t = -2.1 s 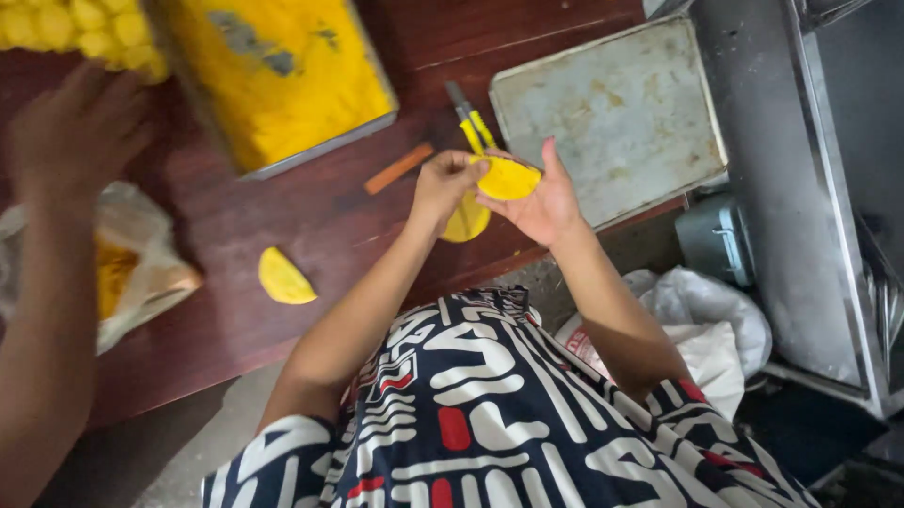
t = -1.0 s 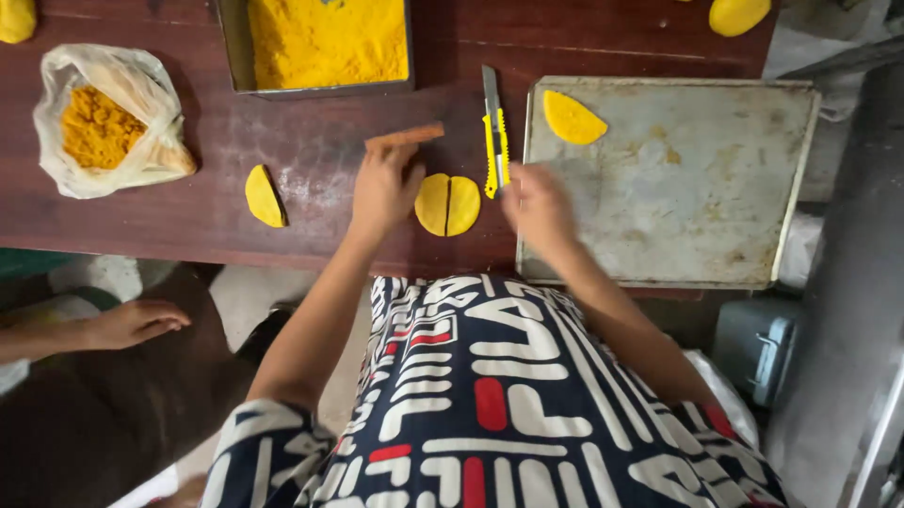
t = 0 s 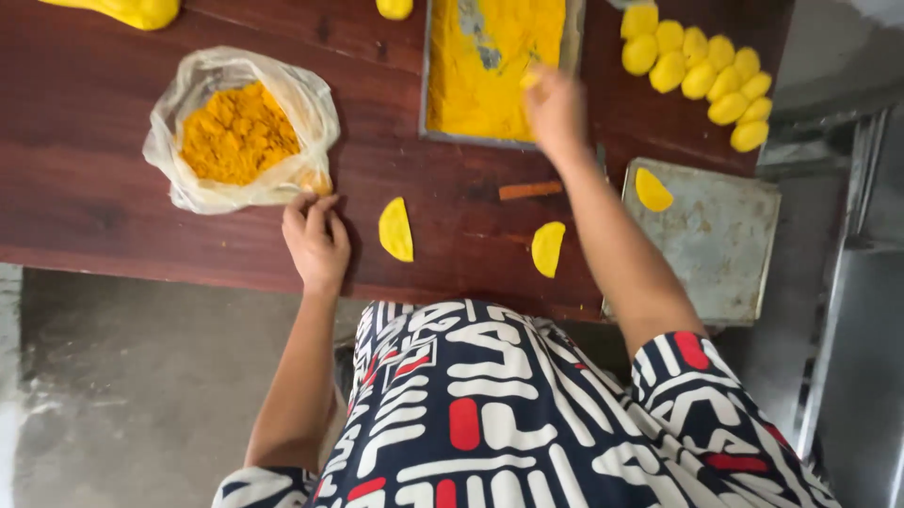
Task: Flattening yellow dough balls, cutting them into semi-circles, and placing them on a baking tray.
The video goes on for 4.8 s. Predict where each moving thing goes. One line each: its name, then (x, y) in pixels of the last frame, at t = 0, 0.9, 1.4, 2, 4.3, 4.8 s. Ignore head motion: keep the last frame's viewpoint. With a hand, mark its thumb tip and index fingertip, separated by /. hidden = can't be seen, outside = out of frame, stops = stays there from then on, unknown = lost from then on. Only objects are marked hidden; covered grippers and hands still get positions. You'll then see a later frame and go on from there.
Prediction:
yellow dough semicircle: (531, 76) (559, 84) (636, 207) (686, 257) hidden hidden
left hand: (333, 214)/(333, 200) (347, 212)/(341, 197) (606, 189)/(608, 190) (683, 236)/(669, 231) (449, 245)/(447, 233) (444, 232)/(444, 221)
right hand: (531, 90)/(533, 70) (567, 47)/(546, 69) (707, 194)/(634, 178) (696, 263)/(678, 255) unknown

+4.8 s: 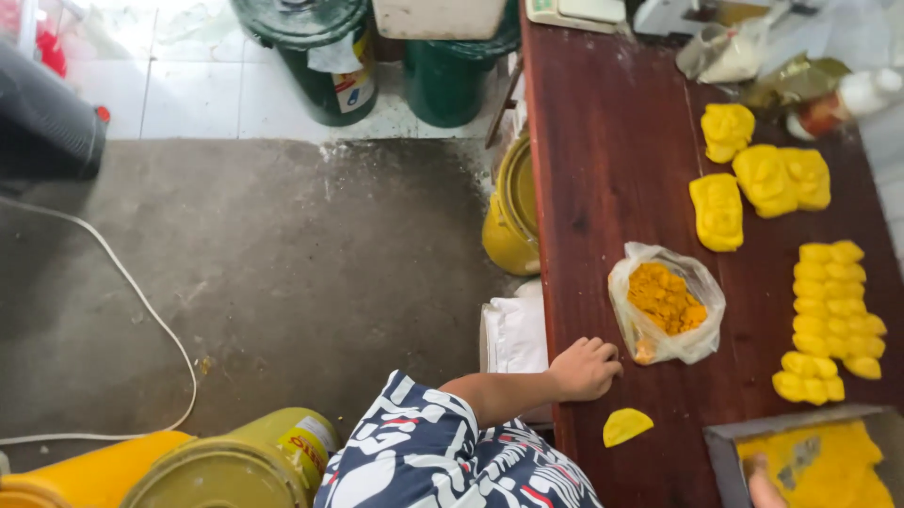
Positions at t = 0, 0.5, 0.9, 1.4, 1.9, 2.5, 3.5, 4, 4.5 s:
yellow dough semicircle: hidden (800, 416) (752, 505) outside outside outside hidden hidden hidden
yellow dough semicircle: (626, 426) (626, 426) (626, 426) (626, 426) (626, 426) (626, 426) (720, 466) (765, 438) hidden
left hand: (606, 379)/(613, 376) (598, 329)/(616, 327) outside outside outside outside (651, 362)/(680, 345) (607, 335)/(626, 331) (621, 339)/(638, 334)
right hand: outside/(867, 306) (880, 477)/(823, 418) outside/(776, 482) outside outside outside (726, 477)/(735, 472) (743, 428)/(780, 447) (752, 419)/(769, 447)

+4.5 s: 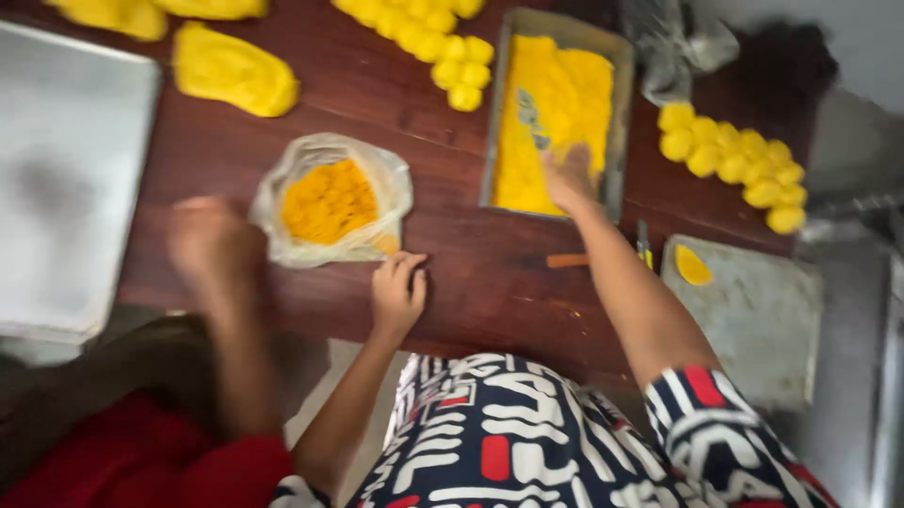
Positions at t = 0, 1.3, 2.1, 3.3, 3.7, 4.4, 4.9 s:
yellow dough semicircle: hidden (584, 167) (599, 197) (617, 278) (708, 373) (726, 384) (684, 379)
left hand: (418, 272)/(418, 257) (574, 267)/(561, 224) (607, 206)/(615, 183) (622, 266)/(620, 256) (714, 363)/(712, 350) (714, 369)/(715, 345) (516, 339)/(514, 313)
right hand: (547, 154)/(578, 144) (667, 159)/(582, 149) (649, 146)/(579, 168) (644, 296)/(633, 291) (726, 386)/(719, 383) (730, 392)/(741, 379) (652, 230)/(683, 201)

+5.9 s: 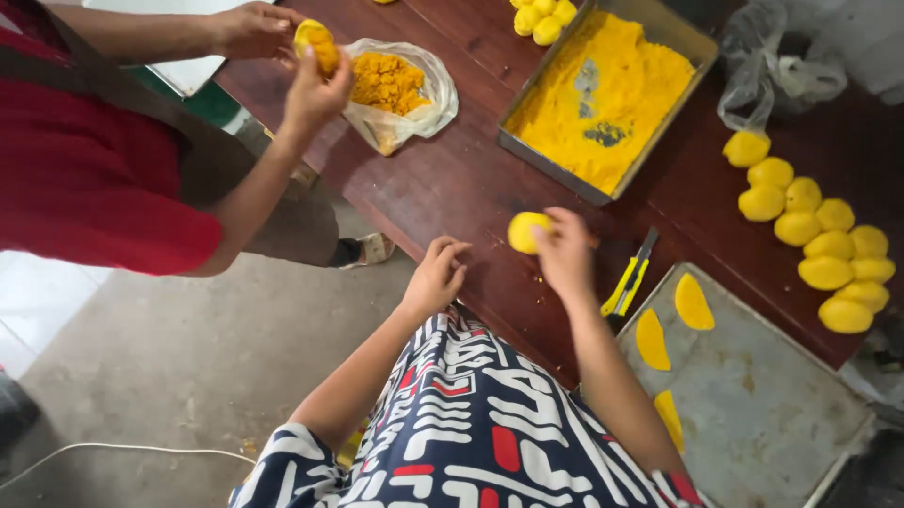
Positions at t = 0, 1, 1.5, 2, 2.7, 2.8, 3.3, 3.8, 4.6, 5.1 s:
round yellow dough piece: (530, 231) (524, 192) (508, 175) (505, 203) (550, 218) (560, 247) (599, 297) (607, 296) (555, 269) (603, 303)
yellow utility knife: (629, 279) (629, 279) (629, 279) (629, 279) (629, 279) (629, 279) (629, 279) (629, 279) (629, 279) (660, 281)
left hand: (461, 268)/(465, 246) (465, 200)/(475, 182) (465, 204)/(474, 191) (464, 202)/(475, 188) (514, 287)/(540, 250) (519, 306)/(550, 271) (511, 326)/(532, 291) (488, 305)/(492, 270) (492, 292)/(502, 253) (576, 347)/(590, 295)
right hand: (542, 232)/(554, 213) (532, 252)/(565, 238) (550, 224)/(586, 206) (544, 211)/(579, 193) (541, 275)/(577, 248) (526, 298)/(564, 272) (519, 318)/(550, 283) (506, 316)/(549, 278) (538, 290)/(581, 263) (653, 295)/(676, 286)

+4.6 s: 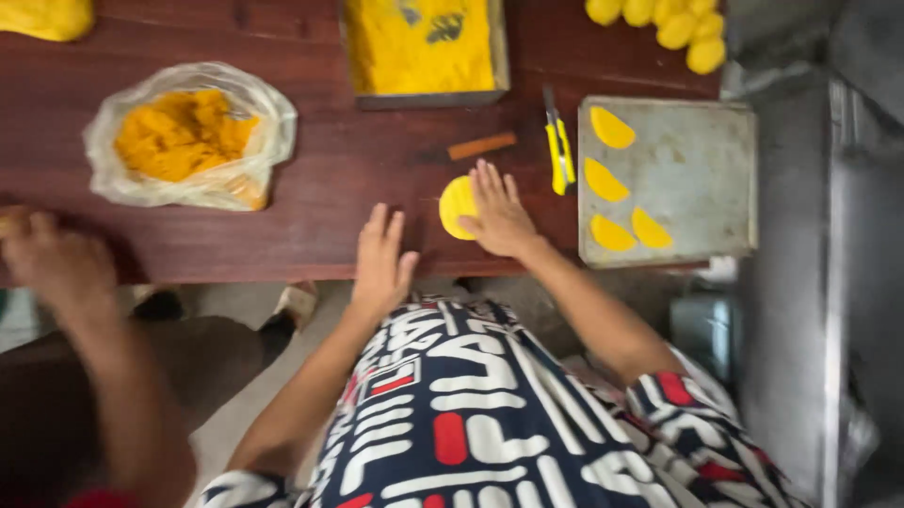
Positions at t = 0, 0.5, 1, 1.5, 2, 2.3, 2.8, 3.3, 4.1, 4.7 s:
round yellow dough piece: (463, 207) (473, 199) (473, 200) (473, 205) (460, 193) (446, 188) (462, 189) (486, 191) hidden hidden
yellow dough semicircle: hidden hidden hidden hidden hidden hidden hidden hidden (471, 190) (447, 212)
yellow utility knife: (558, 148) (557, 131) (549, 131) (560, 135) (591, 189) (579, 197) (561, 204) (498, 202) (491, 272) (547, 189)
left hand: (423, 250)/(407, 211) (523, 241)/(506, 190) (498, 240)/(479, 193) (475, 227)/(455, 180) (505, 220)/(476, 169) (513, 225)/(486, 173) (492, 243)/(473, 192) (469, 217)/(467, 176) (463, 207)/(462, 167) (452, 183)/(451, 174)
right hand: (461, 216)/(480, 166) (556, 151)/(569, 130) (555, 150)/(568, 122) (564, 153)/(581, 123) (594, 199)/(589, 180) (583, 205)/(577, 191) (567, 205)/(567, 188) (494, 232)/(509, 186) (496, 307)/(506, 261) (496, 182)/(500, 157)

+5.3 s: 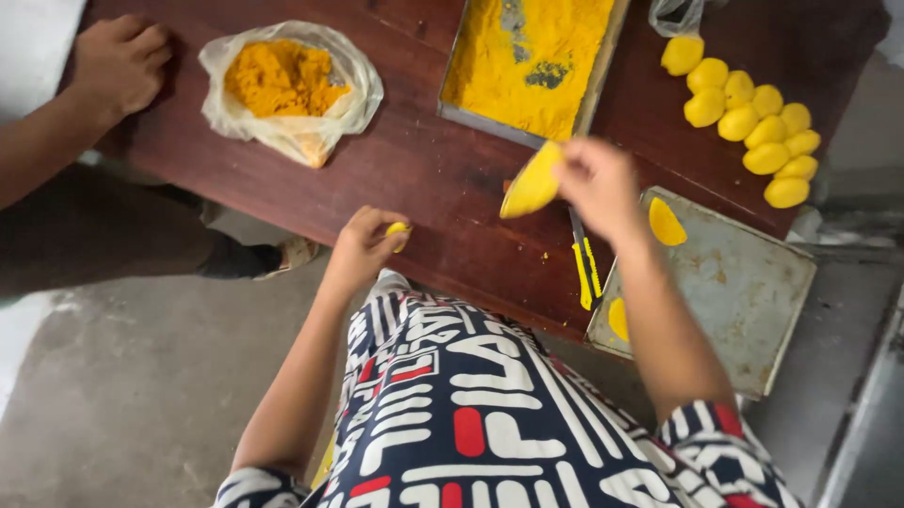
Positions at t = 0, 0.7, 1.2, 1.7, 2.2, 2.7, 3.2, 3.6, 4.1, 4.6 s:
yellow dough semicircle: (534, 181) hidden hidden (592, 137) (696, 287) (688, 307) (692, 304) hidden hidden hidden
yellow dough semicircle: (398, 234) (341, 203) (365, 208) (464, 229) (615, 293) (652, 299) (673, 290) (590, 231) (468, 61) hidden
left hand: (405, 238)/(405, 225) (349, 206)/(349, 192) (371, 217)/(373, 203) (467, 214)/(471, 207) (664, 258)/(661, 262) (688, 288)/(677, 275) (710, 258)/(689, 257) (540, 187)/(533, 167) (348, 201)/(344, 183) (363, 200)/(361, 185)
right hand: (554, 168)/(553, 155) (490, 93)/(541, 91) (557, 74)/(552, 84) (662, 125)/(593, 113) (750, 285)/(703, 271) (697, 315)/(689, 301) (707, 315)/(712, 295) (613, 224)/(604, 209) (469, 93)/(480, 63) (451, 100)/(477, 41)

